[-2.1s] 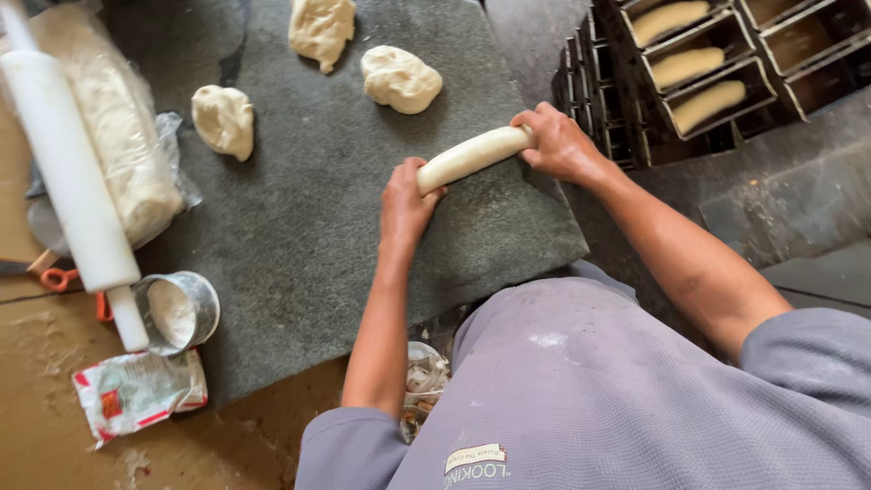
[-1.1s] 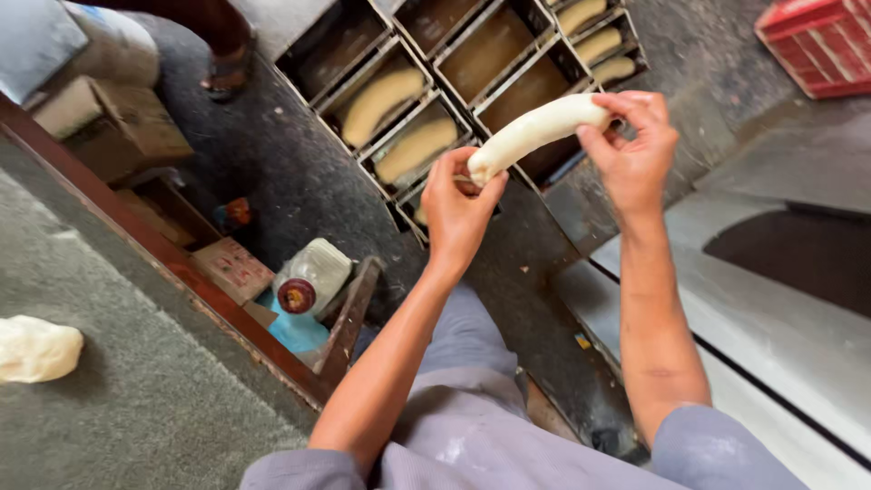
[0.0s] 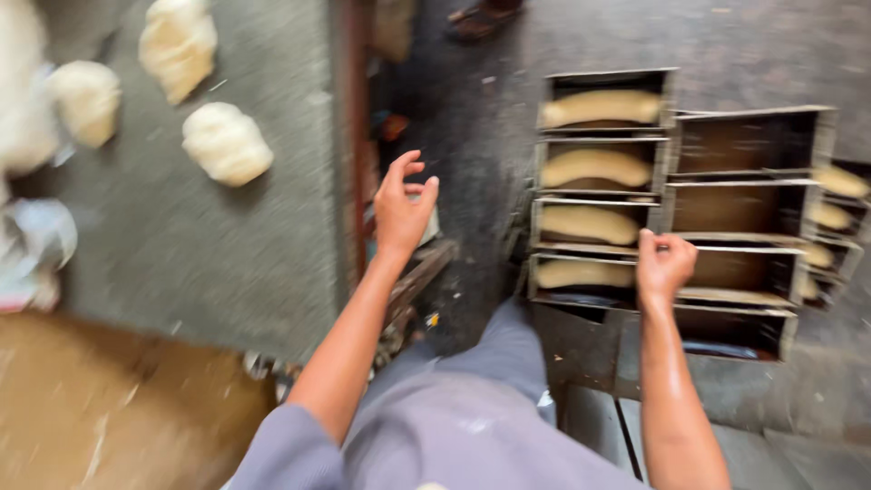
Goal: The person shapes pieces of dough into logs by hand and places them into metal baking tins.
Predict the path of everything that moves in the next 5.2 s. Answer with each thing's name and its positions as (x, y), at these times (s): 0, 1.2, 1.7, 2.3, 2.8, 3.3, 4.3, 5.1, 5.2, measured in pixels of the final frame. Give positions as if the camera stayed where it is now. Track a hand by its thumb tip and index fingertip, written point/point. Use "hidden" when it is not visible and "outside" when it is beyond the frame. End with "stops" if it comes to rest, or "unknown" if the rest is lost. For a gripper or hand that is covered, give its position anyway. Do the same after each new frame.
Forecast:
rounded piece of dough: (227, 143) (200, 339) (198, 336) (310, 287) (242, 251) (270, 250) (280, 258) (253, 278) (232, 288)
left hand: (433, 181)/(413, 152) (193, 300)/(212, 276) (111, 335)/(168, 318) (214, 268)/(197, 259) (207, 272)/(189, 270) (188, 272)/(173, 268) (260, 205)/(249, 181) (226, 259)/(218, 251) (274, 301)/(249, 271)
right hand: (646, 232)/(653, 243) (200, 322)/(222, 296) (189, 295)/(200, 286) (325, 239)/(313, 250) (284, 279)/(287, 266) (277, 226)/(296, 224) (251, 213)/(274, 181) (297, 272)/(309, 260) (246, 306)/(238, 281)

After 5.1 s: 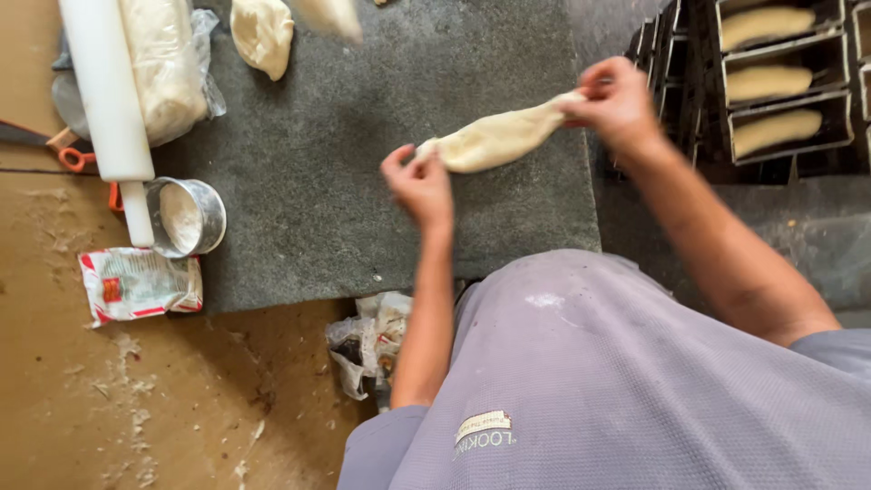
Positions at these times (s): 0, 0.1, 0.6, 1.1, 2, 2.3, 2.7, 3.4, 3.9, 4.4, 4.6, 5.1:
rounded piece of dough: (498, 137) (495, 140) (481, 123) (490, 149) (490, 136) (495, 114) (499, 123) (492, 153) (483, 142) (478, 118) (464, 112) (464, 105)
left hand: (436, 145)/(418, 143) (506, 172)/(483, 138) (471, 71)/(451, 66) (481, 119)/(477, 119) (502, 153)/(491, 137) (490, 106)/(467, 117) (484, 60)/(463, 49) (501, 159)/(487, 127) (491, 161)/(472, 133) (457, 73)/(443, 64) (440, 64)/(423, 54) (442, 54)/(412, 35)
right hand: (569, 101)/(585, 81) (512, 158)/(512, 121) (463, 64)/(471, 44) (464, 113)/(472, 92) (477, 154)/(490, 130) (519, 37)/(521, 57) (494, 59)/(502, 39) (484, 177)/(501, 123) (482, 163)/(493, 124) (467, 67)/(473, 54) (455, 62)/(463, 46) (455, 58)/(462, 17)

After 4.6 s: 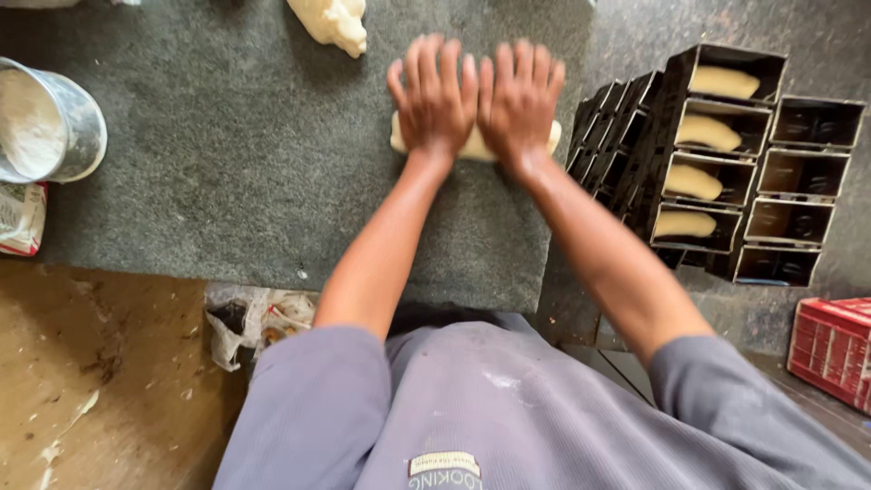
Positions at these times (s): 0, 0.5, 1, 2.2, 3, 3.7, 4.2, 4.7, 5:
rounded piece of dough: (475, 139) (477, 129) (478, 127) (620, 251) (737, 232) (780, 264) stops
lumpy piece of dough: (329, 20) (329, 20) (329, 20) (329, 20) (329, 20) (329, 20) (329, 20) (404, 27) (483, 198)
left hand: (468, 73)/(452, 52) (473, 61)/(447, 22) (487, 88)/(481, 43) (592, 245)/(580, 227) (708, 243)/(701, 222) (704, 210)/(692, 194) (404, 30)/(380, 23) (440, 61)/(409, 46) (486, 258)/(473, 229)
right hand: (486, 77)/(500, 61) (487, 70)/(511, 26) (489, 90)/(506, 48) (680, 287)/(682, 265) (750, 249)/(787, 235) (665, 245)/(670, 240) (608, 203)/(618, 193) (563, 207)/(567, 188) (556, 213)/(557, 197)

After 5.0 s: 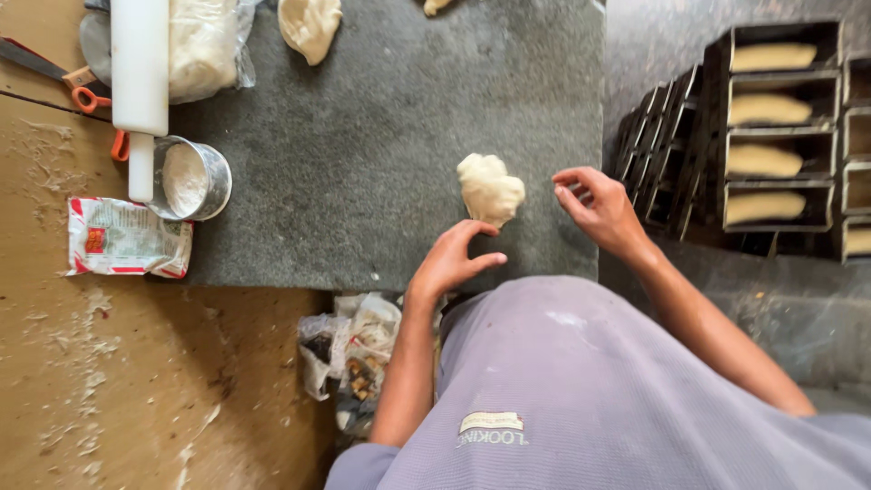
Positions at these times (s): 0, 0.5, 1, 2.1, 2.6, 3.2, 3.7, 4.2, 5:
lumpy piece of dough: (490, 189) (506, 190) (483, 205) (549, 164) (540, 215) (542, 206) (520, 213) (525, 200) (538, 214)
left hand: (501, 242)/(487, 220) (465, 188)/(444, 174) (469, 195)/(451, 185) (520, 147)/(496, 115) (328, 156)/(277, 155) (336, 136)/(285, 120) (306, 143)/(292, 132) (512, 168)/(485, 127) (467, 126)/(447, 87)
right hand: (559, 191)/(559, 179) (534, 223)/(535, 188) (521, 247)/(503, 232) (577, 136)/(533, 145) (553, 190)/(539, 203) (555, 177)/(543, 192) (534, 188)/(518, 198) (541, 177)/(524, 185) (556, 190)/(542, 200)

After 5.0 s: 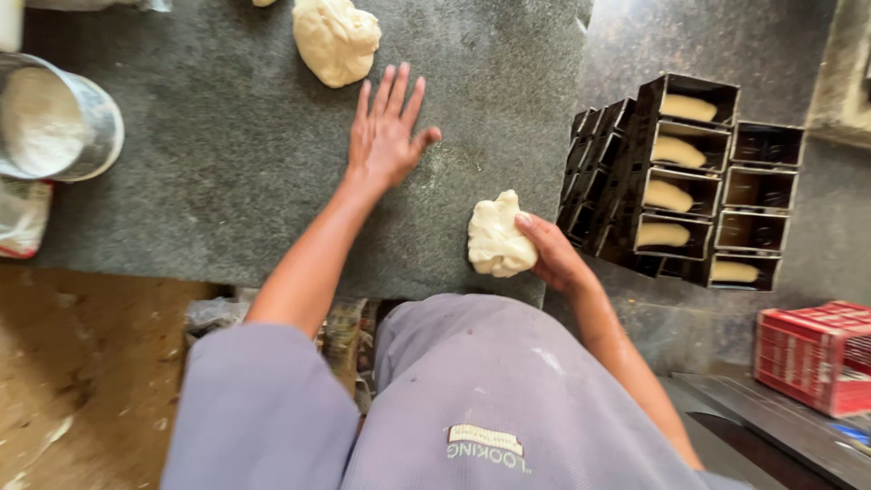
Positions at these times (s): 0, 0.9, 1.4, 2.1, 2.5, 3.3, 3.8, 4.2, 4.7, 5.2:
lumpy piece of dough: (499, 237) (501, 250) (488, 243) (505, 248) (504, 241) (495, 224) (503, 244) (501, 197) (498, 130) (502, 173)
left hand: (442, 128)/(425, 77) (558, 113)/(557, 60) (559, 3)/outside (361, 171)/(331, 125) (466, 182)/(430, 139) (489, 209)/(475, 209) (485, 200)/(457, 179) (369, 201)/(347, 189) (370, 199)/(347, 188) (364, 199)/(340, 189)
right hand: (520, 215)/(502, 219) (520, 230)/(505, 239) (505, 228)/(490, 234) (529, 229)/(509, 229) (522, 222)/(502, 222) (497, 245)/(510, 194) (538, 184)/(504, 196) unknown

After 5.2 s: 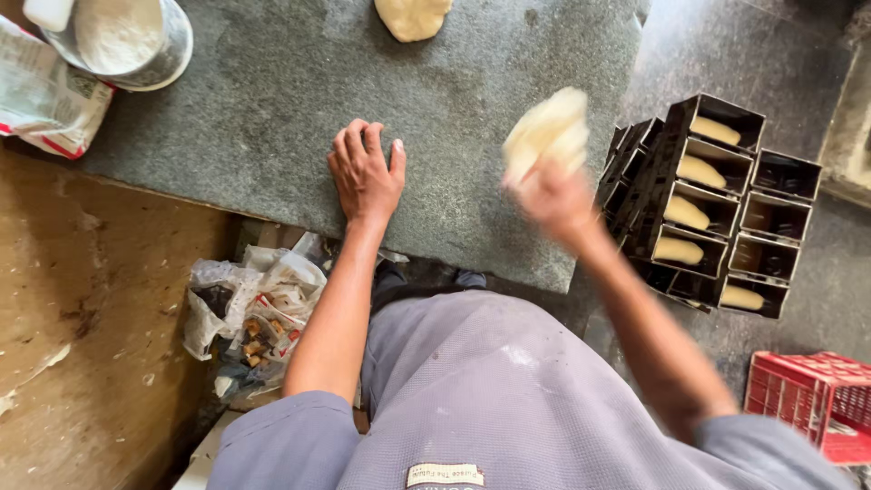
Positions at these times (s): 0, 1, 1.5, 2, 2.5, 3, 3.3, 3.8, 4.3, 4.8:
lumpy piece of dough: (547, 136) (523, 204) (522, 213) (522, 222) (520, 188) (520, 194) (522, 182) (512, 196) (510, 196) (495, 202)
left hand: (397, 143)/(376, 129) (519, 132)/(515, 116) (534, 183)/(544, 147) (504, 180)/(485, 160) (431, 157)/(407, 154) (516, 242)/(513, 193) (514, 234)/(524, 182) (524, 156)/(522, 137) (512, 160)/(513, 151) (490, 235)/(494, 222)
right hand: (529, 167)/(525, 161) (609, 122)/(581, 137) (533, 185)/(556, 162) (601, 207)/(596, 203) (602, 214)/(608, 212) (532, 220)/(541, 194) (523, 220)/(525, 206) (538, 142)/(540, 133) (526, 143)/(524, 150) (497, 223)/(505, 204)

